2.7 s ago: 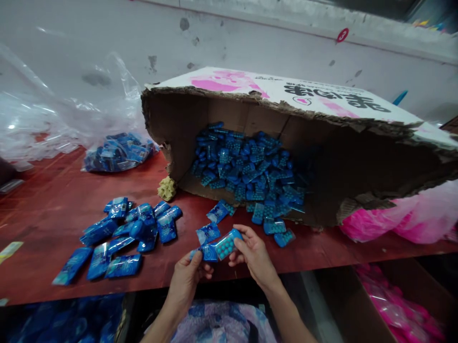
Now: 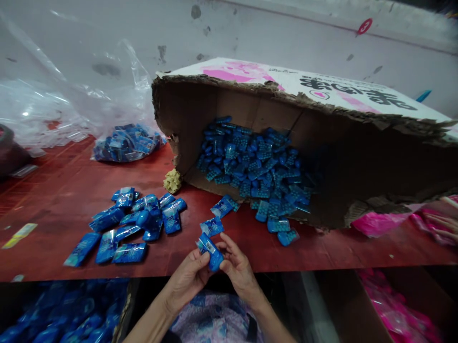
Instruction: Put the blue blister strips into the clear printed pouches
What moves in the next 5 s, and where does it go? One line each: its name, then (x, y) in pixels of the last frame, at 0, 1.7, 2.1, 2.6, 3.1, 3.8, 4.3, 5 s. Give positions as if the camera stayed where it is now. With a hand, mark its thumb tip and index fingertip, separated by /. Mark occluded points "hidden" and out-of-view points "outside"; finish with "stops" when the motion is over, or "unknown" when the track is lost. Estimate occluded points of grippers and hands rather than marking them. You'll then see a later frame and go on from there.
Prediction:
blue printed pouch: (208, 249) (154, 221) stops
blue printed pouch: (212, 227) (211, 226) (209, 233) (211, 237) (213, 238) (209, 242) (202, 239) (201, 237)
blue blister strip: (263, 211) (263, 211) (263, 211) (263, 211) (263, 211) (245, 207) (233, 223) (226, 240)
left hand: (213, 252)/(221, 245) (150, 229)/(121, 219) (214, 238)/(213, 241) (219, 237)/(217, 242) (214, 239)/(212, 246) (204, 240)/(206, 249) (199, 239)/(200, 244) (197, 237)/(200, 245)
right hand: (223, 263)/(222, 235) (222, 229)/(218, 229) (218, 240)/(215, 244) (221, 236)/(217, 242) (239, 224)/(241, 218) (248, 213)/(252, 203) (236, 221)/(242, 212) (227, 241)/(227, 226)

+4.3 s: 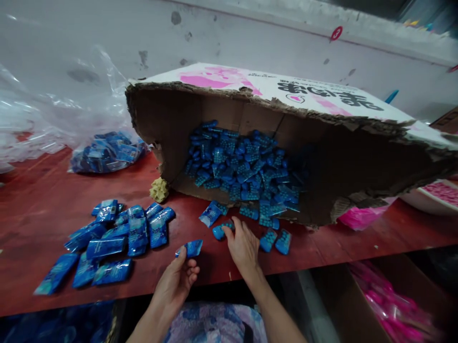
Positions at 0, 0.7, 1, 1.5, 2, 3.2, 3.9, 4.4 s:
blue printed pouch: (190, 250) (190, 247) (191, 249) (189, 249) (194, 245) (199, 256) (137, 250) (127, 238)
blue blister strip: (223, 230) (215, 248) (211, 256) (211, 258) (212, 256) (206, 267) hidden hidden
blue printed pouch: (210, 213) (210, 213) (210, 213) (210, 213) (210, 213) (210, 213) (208, 214) (208, 231)
left hand: (188, 249)/(189, 255) (186, 248)/(189, 256) (188, 246)/(192, 256) (186, 247)/(190, 254) (192, 247)/(196, 249) (200, 255)/(208, 253) (133, 248)/(145, 240) (144, 235)/(132, 232)
right hand: (226, 226)/(232, 217) (217, 249)/(216, 233) (214, 257)/(210, 244) (213, 259)/(205, 247) (210, 262)/(209, 253) (211, 269)/(209, 238) (215, 223)/(207, 215) (219, 227)/(212, 222)

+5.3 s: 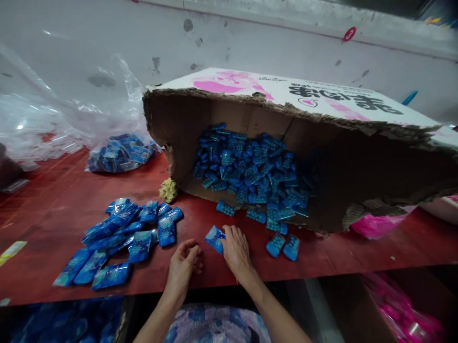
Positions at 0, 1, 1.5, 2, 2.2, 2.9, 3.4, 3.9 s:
blue printed pouch: (215, 238) (209, 242) (206, 246) (204, 246) (206, 246) (199, 249) (196, 247) (196, 245)
blue blister strip: (225, 209) (225, 209) (225, 208) (227, 227) (228, 238) (221, 244) stops
left hand: (202, 244)/(196, 241) (216, 241)/(214, 245) (205, 246)/(203, 254) (201, 248)/(202, 251) (204, 246)/(206, 252) (198, 249)/(201, 253) stops
right hand: (225, 237)/(220, 230) (216, 238)/(213, 245) (219, 220)/(218, 212) (230, 221)/(227, 212) (234, 233)/(232, 224) (226, 247)/(233, 232) (228, 250)/(236, 236) (226, 257)/(237, 244)

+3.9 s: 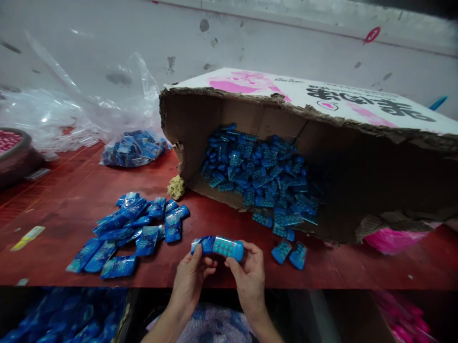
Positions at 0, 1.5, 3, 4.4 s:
blue printed pouch: (203, 245) (205, 249) (215, 253) hidden
blue blister strip: (228, 249) (231, 251) (224, 264) hidden
bunch of filled blue pouches: (129, 233) (129, 233) (129, 233) (51, 274)
left hand: (204, 246)/(206, 254) (203, 248)/(206, 254) (219, 258)/(225, 263) (96, 256)/(98, 244)
right hand: (232, 259)/(243, 247) (235, 255)/(241, 249) (222, 267)/(226, 245) (62, 328)/(86, 261)

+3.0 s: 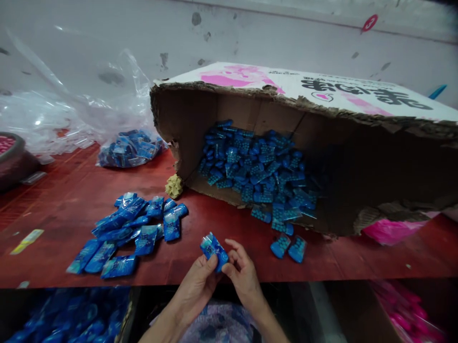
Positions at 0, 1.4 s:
bunch of filled blue pouches: (128, 233) (50, 277)
left hand: (217, 254)/(223, 259) (95, 257)/(97, 246)
right hand: (221, 263)/(224, 241) (62, 328)/(83, 262)

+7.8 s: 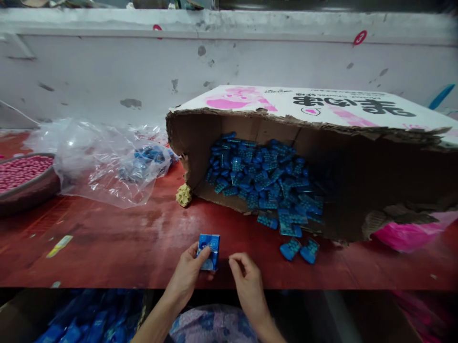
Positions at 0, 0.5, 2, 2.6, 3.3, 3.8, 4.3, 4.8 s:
stack of flat blue pouches: (208, 252) (212, 251) (186, 234) (175, 233) (175, 226) (169, 212) (165, 212) (165, 212)
thin stack of blue pouches: hidden hidden hidden hidden hidden (172, 225) (195, 234) hidden
left hand: (214, 248)/(212, 251) (215, 256)/(210, 233) (184, 233)/(186, 224) (174, 232)/(177, 223) (168, 218)/(173, 219) (161, 209)/(163, 208) (194, 227)/(196, 237) (210, 227)/(210, 241)
right hand: (226, 259)/(224, 265) (223, 252)/(221, 258) (287, 239)/(281, 238) (183, 229)/(177, 222) (183, 222)/(178, 226) (184, 220)/(178, 225) (196, 227)/(190, 225) (209, 231)/(204, 227)

